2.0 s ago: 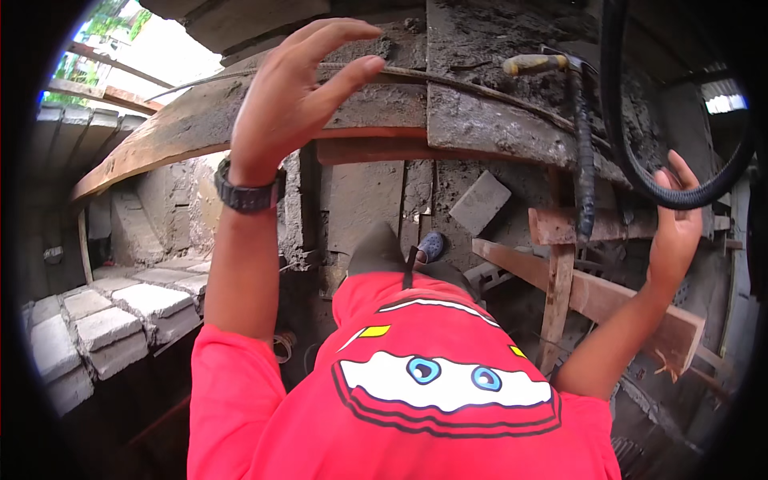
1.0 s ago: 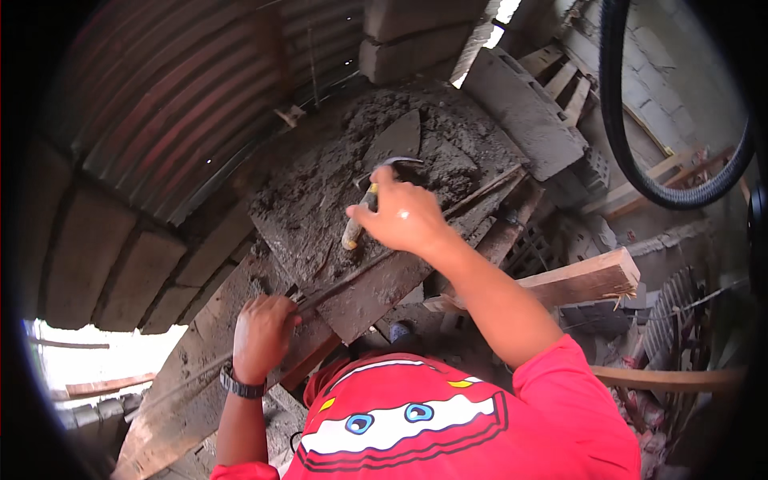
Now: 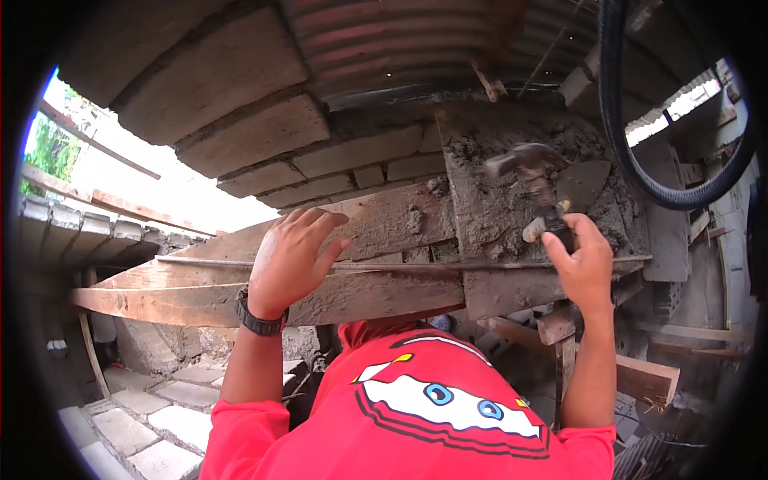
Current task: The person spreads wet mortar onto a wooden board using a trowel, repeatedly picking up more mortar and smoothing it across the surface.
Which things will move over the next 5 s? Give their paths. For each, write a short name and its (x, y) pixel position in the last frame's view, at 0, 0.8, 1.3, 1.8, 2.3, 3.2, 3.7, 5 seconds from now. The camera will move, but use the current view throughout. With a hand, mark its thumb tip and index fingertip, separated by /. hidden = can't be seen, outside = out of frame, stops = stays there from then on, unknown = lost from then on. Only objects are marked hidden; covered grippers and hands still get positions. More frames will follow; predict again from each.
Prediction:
trowel with yellow and gray handle: (571, 198) (571, 198) (571, 198) (640, 216) (661, 255) (663, 258) (650, 233) (609, 237)
claw hammer with black wrapped handle: (544, 202) (309, 226) (352, 219) stops
long steel rebar rod: (402, 266) (402, 266) (402, 266) (402, 266) (474, 241) (471, 305) (445, 312) (445, 312)
left hand: (344, 240)/(342, 219) (235, 262)/(229, 246) (303, 197)/(307, 171) (502, 285)/(506, 267) (551, 264)/(550, 252) (543, 326)/(551, 314) (457, 335)/(465, 289) (443, 320)/(454, 295)
right hand: (549, 235)/(564, 222) (331, 237)/(325, 214) (541, 214)/(580, 203) (634, 261)/(639, 249) (646, 300)/(646, 293) (649, 305)/(650, 296) (647, 261)/(647, 263) (607, 280)/(615, 285)

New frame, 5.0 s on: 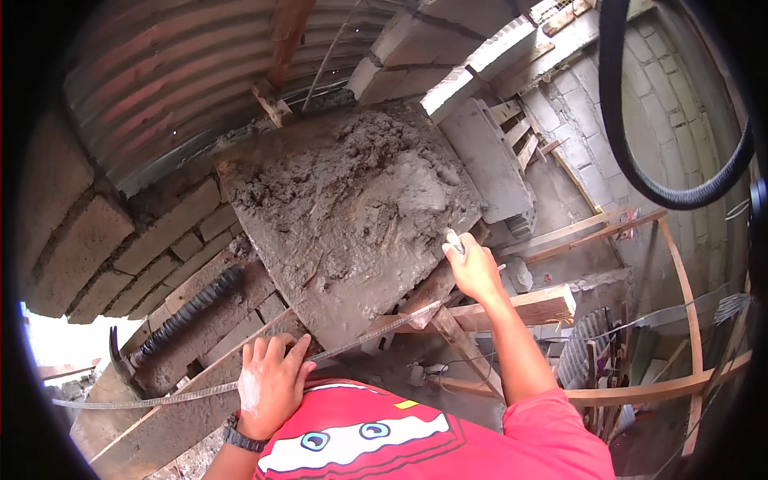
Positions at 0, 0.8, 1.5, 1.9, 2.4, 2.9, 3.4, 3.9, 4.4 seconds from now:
trowel with yellow and gray handle: (432, 210) (391, 226) (392, 217) (434, 199) (471, 167) (451, 153) (446, 166) (440, 183) (432, 204)
left hand: (311, 367)/(306, 340) (311, 367)/(306, 344) (312, 363)/(305, 339) (309, 313)/(298, 303) (271, 304)/(258, 300) (215, 356)/(206, 356) (94, 406)/(92, 413) unknown
right hand: (448, 248)/(458, 248) (407, 269)/(419, 265) (408, 254)/(422, 255) (460, 248)/(461, 259) (470, 202)/(469, 206) (460, 155)/(465, 179) (461, 177)/(465, 194) (462, 185)/(462, 194) (439, 218)/(449, 227)

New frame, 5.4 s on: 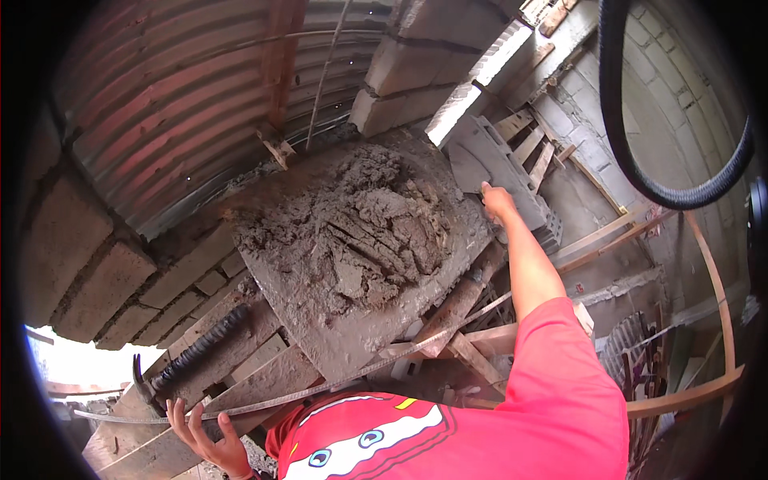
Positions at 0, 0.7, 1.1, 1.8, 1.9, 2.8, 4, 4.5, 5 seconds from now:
trowel with yellow and gray handle: (473, 175) (399, 148) (399, 175) (377, 217) (381, 214) (403, 220) (362, 256) (390, 229) (487, 188)
left hand: (216, 413)/(196, 405) (242, 407)/(194, 396) (234, 404)/(193, 390) (227, 411)/(201, 397) (227, 409)/(202, 397) (231, 403)/(206, 393) unknown
right hand: (482, 182)/(485, 202) (408, 150)/(422, 163) (418, 182)/(435, 189) (410, 286)/(404, 246) (415, 279)/(413, 238) (441, 251)/(446, 249) (407, 289)/(408, 276) (429, 262)/(435, 260) (492, 203)/(503, 211)

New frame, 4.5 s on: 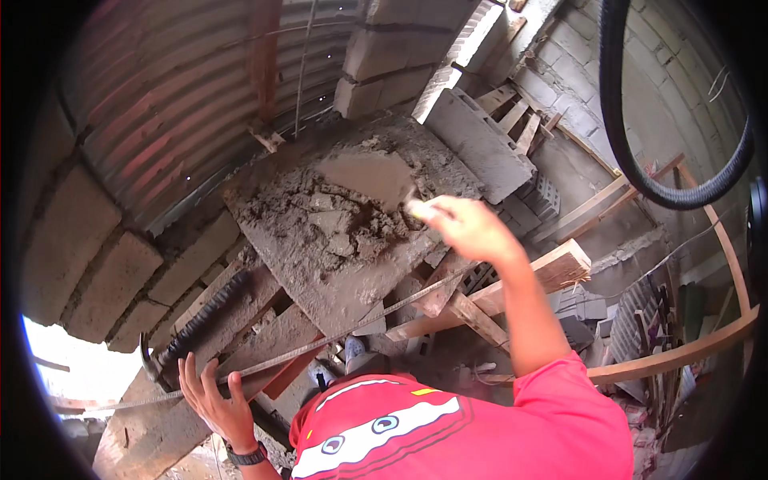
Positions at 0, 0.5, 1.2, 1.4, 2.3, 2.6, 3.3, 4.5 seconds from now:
trowel with yellow and gray handle: (382, 184) (478, 154) (421, 173) (417, 172) (414, 128) (393, 142) (386, 196) (413, 213)
left hand: (233, 371)/(211, 366) (239, 370)/(212, 365) (241, 368)/(212, 361) (238, 367)/(210, 360) (240, 370)/(209, 365) (247, 366)/(209, 361) (245, 367)/(206, 355) (254, 370)/(214, 362)
right hand: (419, 207)/(428, 213) (485, 167)/(496, 176) (441, 195)/(451, 198) (431, 204)/(444, 205) (428, 136)/(439, 147) (411, 154)/(422, 158) (421, 248)/(426, 232) (427, 247)/(430, 246)

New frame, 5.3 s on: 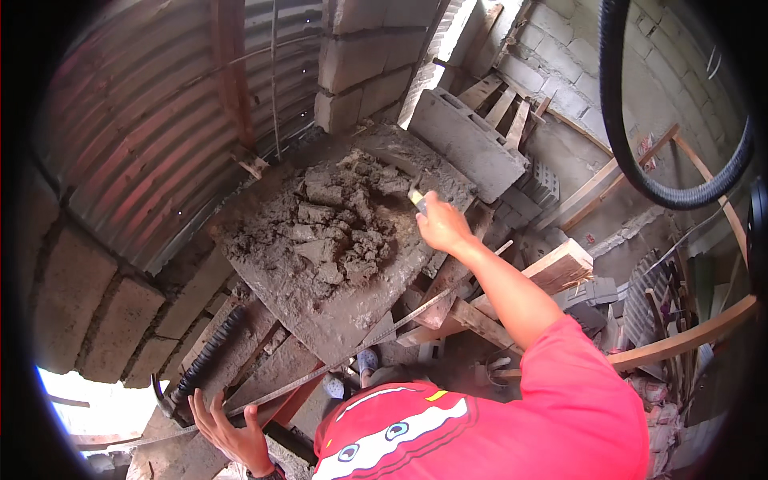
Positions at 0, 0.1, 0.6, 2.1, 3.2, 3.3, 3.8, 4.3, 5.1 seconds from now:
trowel with yellow and gray handle: (402, 178) (412, 153) (397, 160) (388, 191) (386, 229) (371, 228) (398, 210) (397, 197) (404, 191)
left hand: (252, 403)/(217, 397) (253, 404)/(218, 398) (255, 404)/(218, 399) (259, 402)/(221, 400) (268, 405)/(226, 399) stops
right hand: (420, 212)/(432, 201) (427, 195)/(441, 190) (420, 189)/(434, 191) (418, 192)/(412, 212) (404, 240)/(413, 256) (383, 232)/(392, 248) (420, 209)/(420, 229) (419, 222)/(427, 206) (440, 222)/(441, 237)

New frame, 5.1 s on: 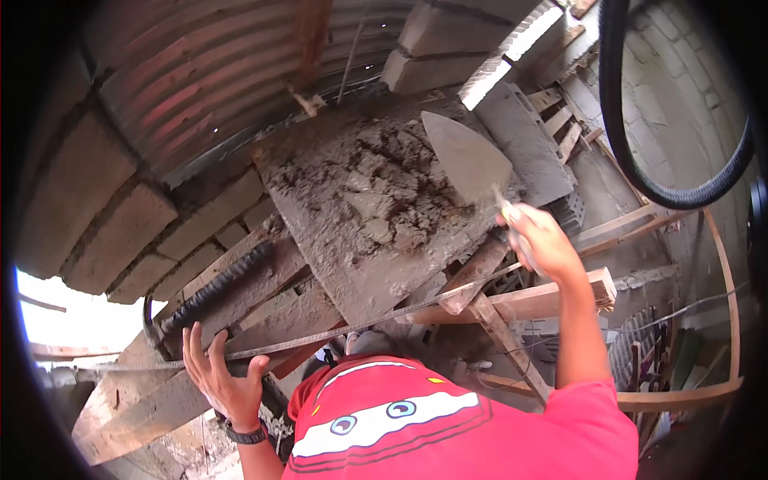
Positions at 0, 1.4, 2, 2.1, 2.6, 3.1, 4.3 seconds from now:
trowel with yellow and gray handle: (478, 170) (385, 227) (386, 227) (322, 211) (309, 190) (426, 180) (338, 232)
right hand: (506, 212)/(498, 226) (412, 224)/(390, 241) (417, 228)/(383, 240) (357, 221)/(330, 238) (332, 187)/(324, 202) (463, 191)/(441, 196) (361, 238)/(352, 259)

